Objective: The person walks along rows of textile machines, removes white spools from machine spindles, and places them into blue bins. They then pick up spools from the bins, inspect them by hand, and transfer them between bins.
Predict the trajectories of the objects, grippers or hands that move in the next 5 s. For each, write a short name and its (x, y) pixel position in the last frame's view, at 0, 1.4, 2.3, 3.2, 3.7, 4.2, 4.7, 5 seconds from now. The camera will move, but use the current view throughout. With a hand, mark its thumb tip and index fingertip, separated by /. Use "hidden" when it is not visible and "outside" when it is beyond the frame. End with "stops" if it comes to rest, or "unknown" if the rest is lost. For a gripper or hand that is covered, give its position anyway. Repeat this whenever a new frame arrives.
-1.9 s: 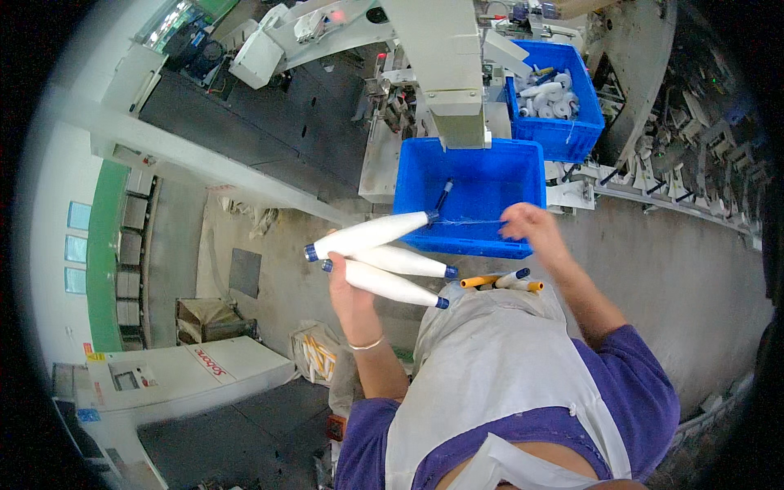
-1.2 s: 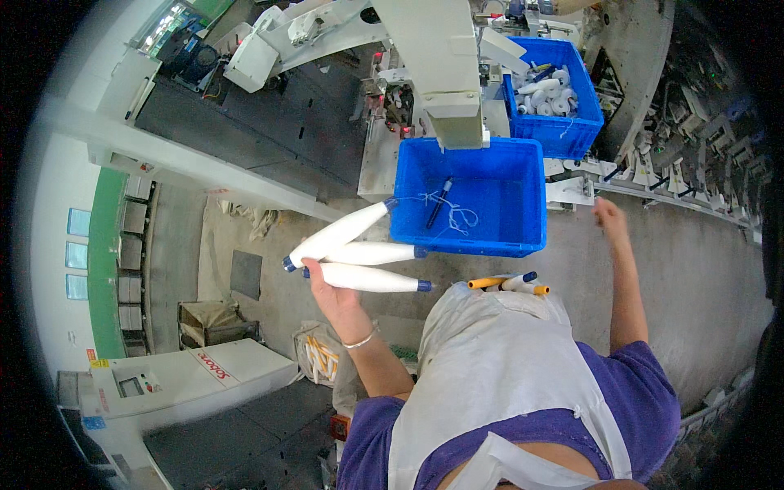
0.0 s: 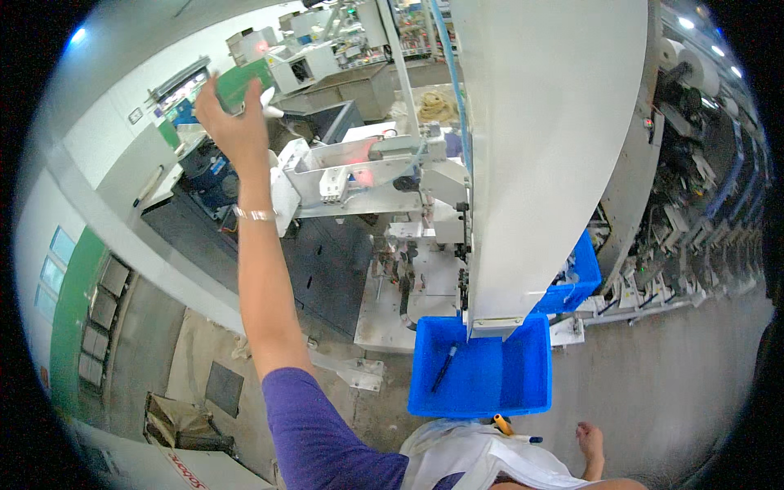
left hand: (263, 90)/(222, 82) (647, 436)/(651, 439) unknown
right hand: (577, 428)/(577, 425) outside outside outside outside unknown

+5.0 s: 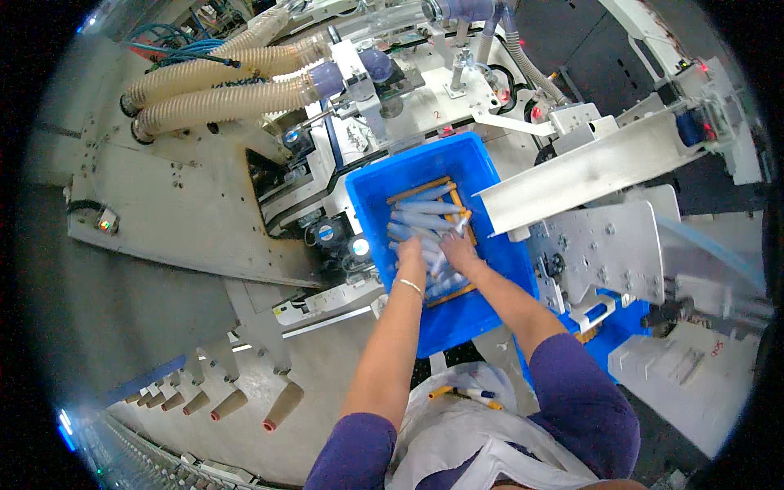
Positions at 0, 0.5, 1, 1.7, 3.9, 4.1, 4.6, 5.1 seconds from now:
bunch of white yarn spools with orange tips: (426, 233) (424, 234) (422, 229) (432, 253) (346, 445) (314, 446) (288, 424) (330, 444)
left hand: (420, 233)/(418, 238) (405, 224)/(412, 229) (400, 213)/(406, 215) (415, 243)/(426, 240) (297, 475)/(294, 422) (253, 471)/(242, 411) (214, 445)/(211, 397) (263, 459)/(256, 401)
right hand: (449, 250)/(445, 244) (438, 231)/(427, 221) (422, 222)/(425, 206) (422, 252)/(422, 230) (369, 423)/(341, 375) (423, 397)/(423, 400) (602, 358)/(584, 367) (392, 437)/(393, 410)

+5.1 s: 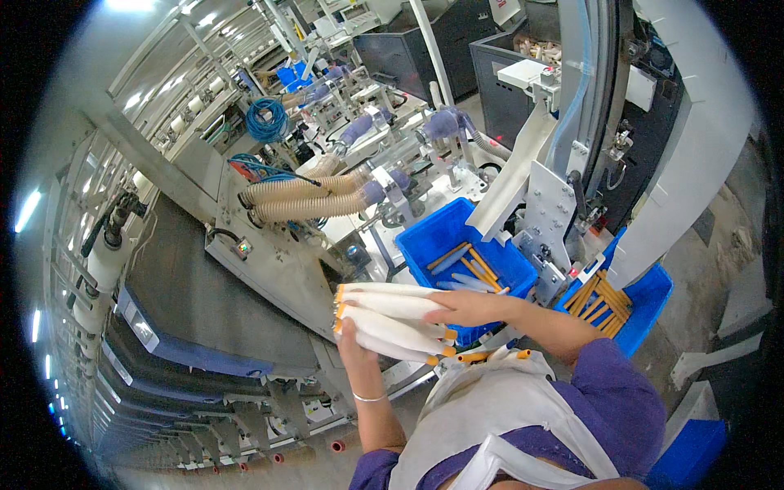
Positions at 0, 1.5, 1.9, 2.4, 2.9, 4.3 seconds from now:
bunch of white yarn spools with orange tips: (391, 322) (382, 303) (391, 302) (401, 290) (337, 310) (272, 314)
left hand: (345, 319)/(348, 295) (329, 297)/(339, 286) (339, 294)/(349, 283) (341, 284)/(351, 270) (277, 328)/(283, 308) (294, 304)/(282, 302)
right hand: (431, 314)/(431, 308) (498, 277)/(493, 279) (446, 320)/(450, 309) (439, 318)/(423, 322) (523, 281)/(514, 285) (578, 268)/(577, 277)

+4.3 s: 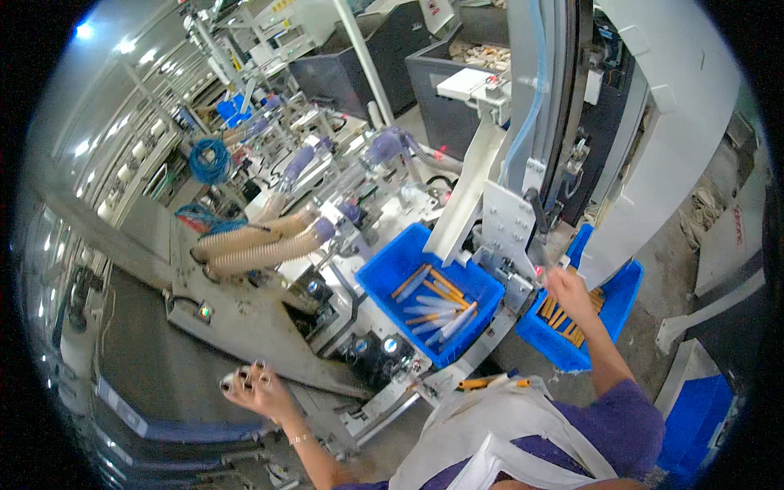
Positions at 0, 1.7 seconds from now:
left hand: (267, 367)/(256, 367) outside
right hand: (546, 282)/(545, 291) (452, 332)/(451, 334)

